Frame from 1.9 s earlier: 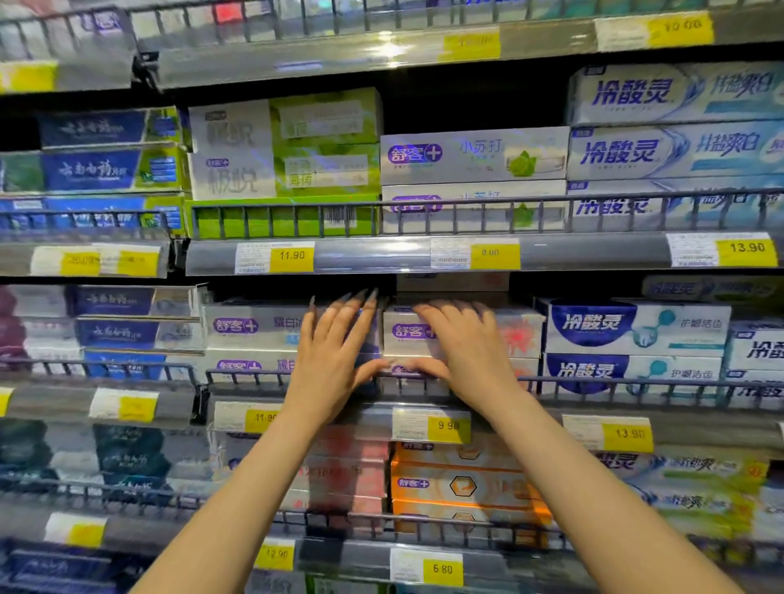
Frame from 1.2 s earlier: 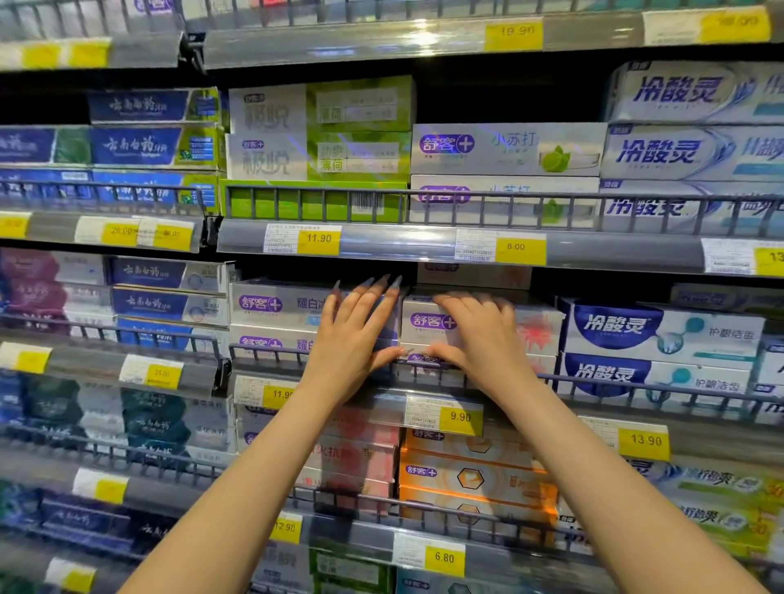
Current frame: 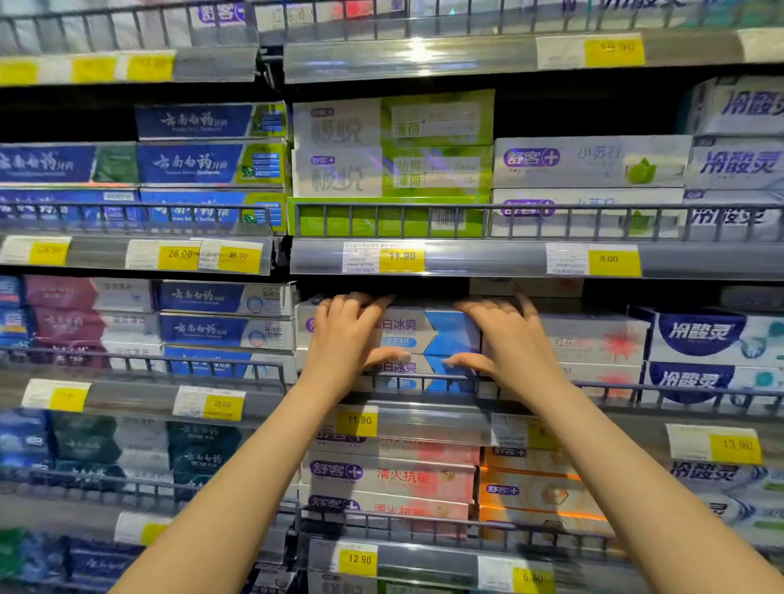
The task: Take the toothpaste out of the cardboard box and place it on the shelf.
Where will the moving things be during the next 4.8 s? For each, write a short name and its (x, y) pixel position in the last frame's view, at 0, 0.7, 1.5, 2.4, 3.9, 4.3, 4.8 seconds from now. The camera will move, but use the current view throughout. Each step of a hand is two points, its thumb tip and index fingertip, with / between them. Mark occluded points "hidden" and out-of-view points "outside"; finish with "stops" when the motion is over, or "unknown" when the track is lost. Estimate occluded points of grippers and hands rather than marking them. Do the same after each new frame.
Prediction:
left hand: (403, 353)/(381, 306) (376, 361)/(345, 312) (353, 387)/(318, 346) (409, 396)/(383, 344) (222, 315)/(209, 272) (209, 329)/(195, 282) (70, 337)/(65, 298)
right hand: (444, 357)/(456, 302) (445, 350)/(455, 295) (453, 393)/(462, 350) (447, 394)/(466, 347) (260, 333)/(294, 301) (249, 337)/(276, 304) (119, 362)/(142, 321)

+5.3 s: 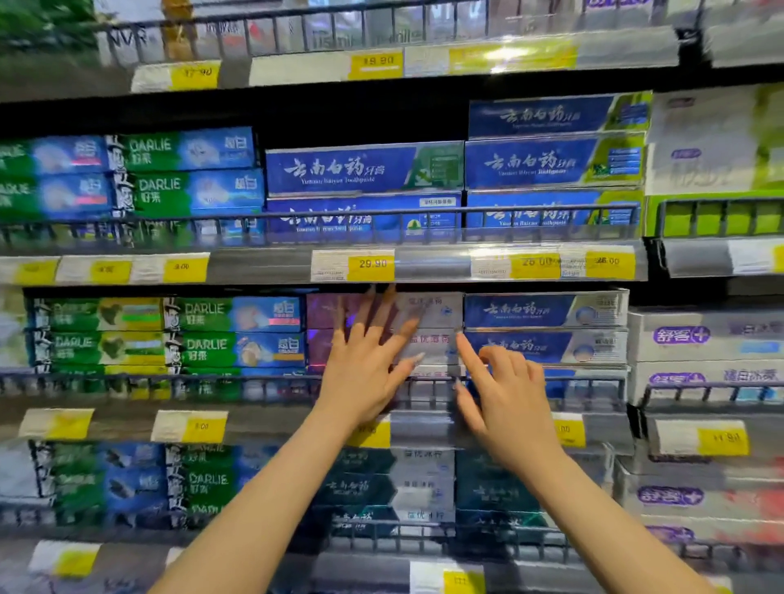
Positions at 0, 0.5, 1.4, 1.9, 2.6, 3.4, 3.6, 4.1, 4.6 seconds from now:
left hand: (413, 351)/(411, 309) (419, 324)/(382, 305) (394, 337)/(367, 294) (256, 315)/(244, 293) (274, 318)/(256, 297) (279, 323)/(251, 299) (226, 326)/(203, 308) (141, 325)/(125, 285) (148, 329)/(139, 294)
right hand: (462, 381)/(466, 336) (456, 373)/(464, 336) (410, 370)/(413, 326) (289, 358)/(300, 316) (294, 356)/(307, 311) (290, 365)/(297, 314) (258, 375)/(262, 323) (166, 339)/(178, 296) (162, 331)/(188, 299)

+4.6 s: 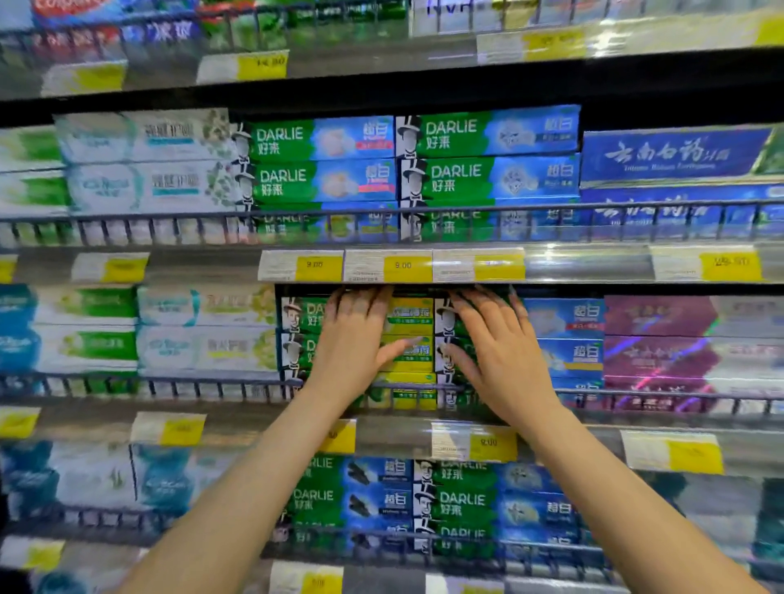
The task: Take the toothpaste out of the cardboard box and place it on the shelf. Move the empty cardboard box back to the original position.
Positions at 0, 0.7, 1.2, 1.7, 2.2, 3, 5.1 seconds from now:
left hand: (417, 333)/(379, 293) (535, 401)/(526, 358) outside outside outside outside unknown
right hand: (444, 335)/(456, 299) (606, 446)/(589, 403) unknown

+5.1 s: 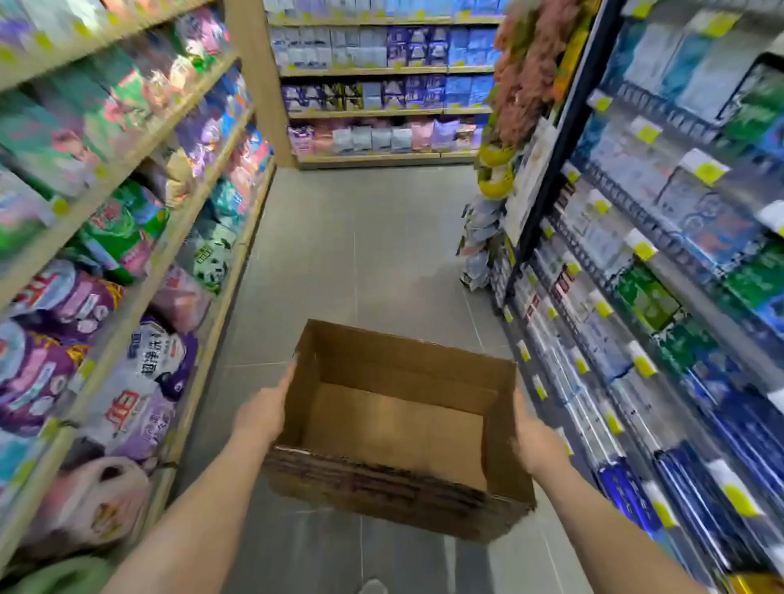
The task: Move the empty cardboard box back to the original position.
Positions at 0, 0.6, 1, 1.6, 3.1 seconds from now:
brown cardboard box: (399, 431) (347, 262) (327, 188) (295, 113) (265, 108)
left hand: (272, 403)/(294, 354) (267, 249)/(263, 229) (257, 182)/(254, 169) (246, 76)/(248, 59) (244, 113)/(241, 99)
right hand: (518, 414)/(524, 394) (422, 246)/(419, 217) (390, 181)/(386, 156) (332, 104)/(317, 76) (288, 99)/(288, 94)

